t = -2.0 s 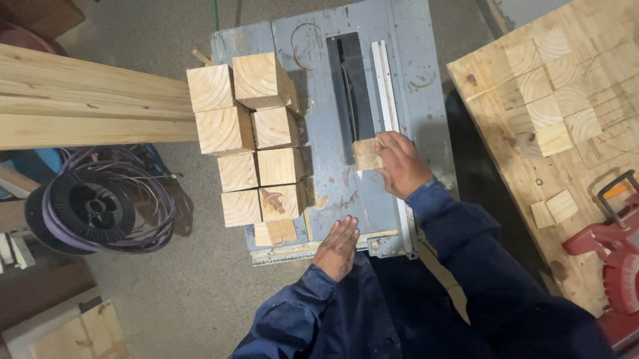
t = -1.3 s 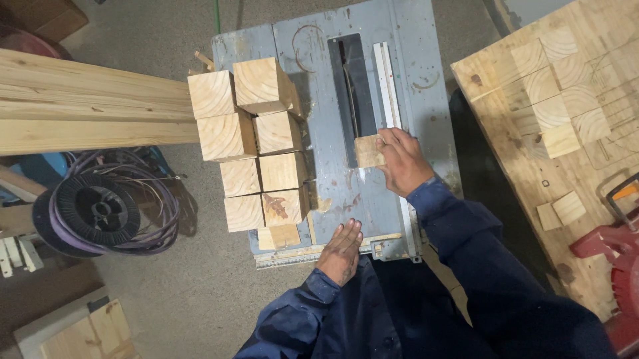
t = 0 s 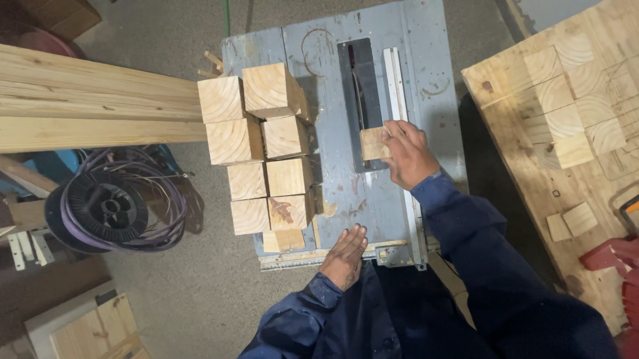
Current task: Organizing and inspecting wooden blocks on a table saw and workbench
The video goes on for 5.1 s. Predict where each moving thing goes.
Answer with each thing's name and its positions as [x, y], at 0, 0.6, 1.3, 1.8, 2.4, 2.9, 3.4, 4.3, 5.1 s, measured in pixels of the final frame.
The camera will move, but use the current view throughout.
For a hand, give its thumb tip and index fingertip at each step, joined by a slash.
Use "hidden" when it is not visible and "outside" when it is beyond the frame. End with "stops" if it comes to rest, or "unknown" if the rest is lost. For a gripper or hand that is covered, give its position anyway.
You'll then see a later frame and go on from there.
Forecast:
pine wood cube: [376, 143] [375, 134] [373, 114] [378, 128] [390, 220] [383, 214] [381, 184] [375, 180] [386, 190]
thin tan wood slice: hidden hidden hidden [361, 146] [361, 146] [361, 146] [361, 146] [361, 146] [348, 173]
left hand: [361, 253]/[369, 239] [361, 252]/[368, 239] [361, 252]/[369, 239] [361, 251]/[368, 238] [360, 258]/[364, 243] [371, 224]/[372, 214] [365, 220]/[364, 213] [361, 226]/[355, 233] [352, 202]/[349, 176]
right hand: [378, 155]/[383, 137] [376, 147]/[381, 127] [376, 130]/[378, 107] [376, 147]/[384, 126] [397, 238]/[397, 217] [388, 222]/[385, 206] [387, 197]/[384, 178] [378, 193]/[379, 175] [391, 202]/[389, 184]

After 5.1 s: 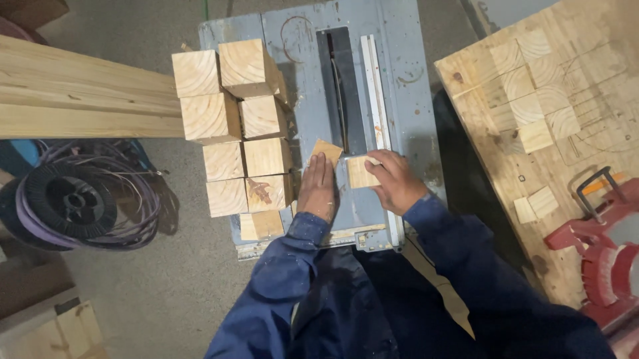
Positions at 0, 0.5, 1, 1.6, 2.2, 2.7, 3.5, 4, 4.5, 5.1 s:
pine wood cube: [363, 172] [360, 164] [357, 154] [356, 150] [355, 144] [354, 134] [352, 115] [350, 98] [357, 142] [364, 187]
thin tan wood slice: [326, 154] [321, 187] [320, 185] [321, 184] [320, 184] [320, 185] [319, 187] [320, 189] [319, 190] [326, 201]
left hand: [331, 188]/[328, 162] [330, 211]/[326, 194] [327, 211]/[324, 195] [328, 211]/[325, 195] [327, 212]/[325, 195] [327, 214]/[325, 196] [326, 220]/[325, 198] [326, 232]/[324, 201] [322, 218]/[324, 198] [333, 212]/[324, 203]
right hand: [369, 183]/[366, 165] [368, 175]/[364, 159] [365, 164]/[361, 147] [358, 162]/[361, 145] [361, 152]/[360, 139] [358, 144]/[358, 130] [354, 128]/[353, 110] [352, 114]/[348, 92] [362, 157]/[359, 136] [365, 205]/[371, 176]

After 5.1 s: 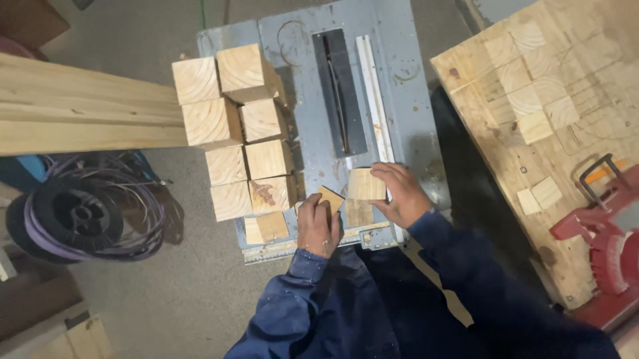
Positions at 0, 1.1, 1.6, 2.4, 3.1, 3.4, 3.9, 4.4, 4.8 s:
pine wood cube: [366, 184] [334, 158] [333, 152] [328, 133] [323, 110] [322, 110] [333, 148] [346, 208] [357, 221]
thin tan wood slice: [329, 200] hidden hidden hidden hidden [363, 204] [363, 204] hidden hidden
left hand: [337, 211]/[328, 203] [332, 171]/[323, 142] [330, 168]/[324, 136] [324, 148]/[318, 115] [322, 127]/[308, 89] [319, 127]/[311, 89] [327, 158]/[322, 128] [355, 227]/[331, 187] [361, 235]/[340, 189]
right hand: [369, 202]/[373, 173] [332, 196]/[338, 174] [332, 190]/[339, 168] [330, 176]/[332, 150] [327, 149]/[334, 121] [324, 170]/[330, 140] [333, 212]/[336, 181] [358, 229]/[370, 196] [357, 244]/[372, 198]

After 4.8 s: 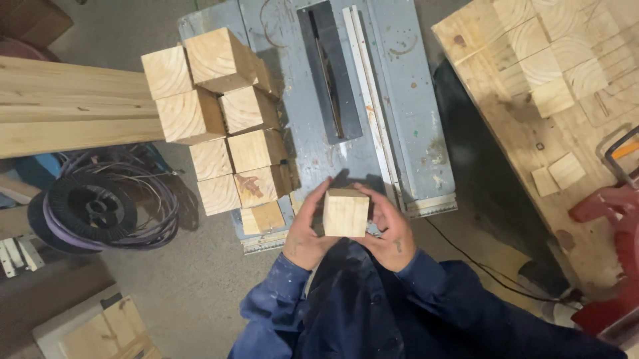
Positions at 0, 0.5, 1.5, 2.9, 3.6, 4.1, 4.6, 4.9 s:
pine wood cube: [345, 212] [340, 230] [339, 186] [354, 142] [352, 129] [353, 129] [352, 127] [349, 115]
left hand: [349, 227]/[327, 179] [335, 251]/[349, 246] [345, 208]/[319, 171] [348, 214]/[344, 192] stops
right hand: [346, 236]/[363, 187] [341, 252]/[359, 204] [352, 217]/[370, 187] [360, 157]/[353, 128] [356, 145]/[350, 116] [365, 142]/[348, 115] [360, 143]/[347, 113] [357, 131]/[344, 101]

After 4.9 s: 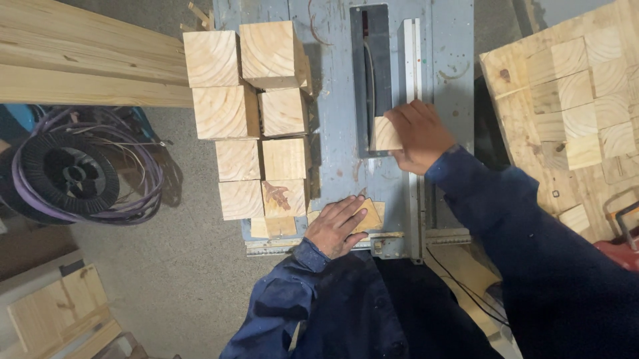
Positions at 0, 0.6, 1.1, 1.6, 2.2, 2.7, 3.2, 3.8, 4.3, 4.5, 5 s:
pine wood cube: [388, 133] [389, 103] [389, 141] [389, 148] [389, 103] [387, 144] [403, 211] [408, 281] [434, 303] [484, 332] [514, 313]
left hand: [368, 234]/[366, 212] [368, 233]/[367, 211] [369, 234]/[369, 212] [367, 235]/[369, 212] [369, 233]/[368, 210] [368, 233]/[369, 210] [365, 234]/[364, 213] [400, 316]/[398, 275] [424, 357]/[421, 326] outside [516, 324]/[520, 296]
right hand: [393, 150]/[387, 117] [394, 125]/[386, 87] [393, 162]/[386, 127] [394, 168]/[387, 132] [393, 125]/[385, 86] [392, 165]/[385, 129] [411, 231]/[416, 187] [407, 283]/[425, 246] [412, 325]/[437, 265] outside/[476, 284] [510, 287]/[489, 260]

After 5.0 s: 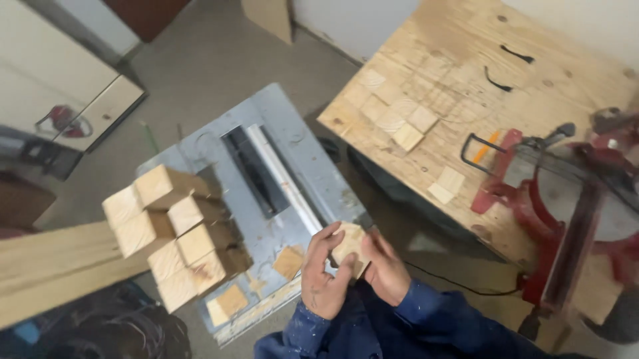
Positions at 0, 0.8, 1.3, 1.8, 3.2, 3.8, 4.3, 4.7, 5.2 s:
pine wood cube: [351, 249] [389, 69] [375, 71] [374, 65] stops
pine wood cube: [142, 232] [142, 232] [142, 232] [142, 232] [294, 247] [298, 237] [298, 236] [286, 214] [285, 209]
thin tan wood slice: [289, 263] [289, 263] [289, 263] [289, 263] [282, 253] [253, 279] stops
left hand: [351, 254]/[345, 236] [352, 286]/[339, 269] [336, 309]/[324, 302] [259, 301]/[241, 292] [307, 276]/[298, 256] [288, 276]/[264, 253] [298, 255]/[281, 228] [276, 253]/[268, 240] [273, 256]/[268, 246]
right hand: [366, 239]/[352, 230] [382, 84]/[396, 60] [367, 83]/[382, 61] [377, 115]/[387, 88] [299, 265]/[301, 230] [295, 264]/[311, 226] [305, 253]/[291, 223] [287, 227]/[281, 208] [288, 221]/[280, 203]

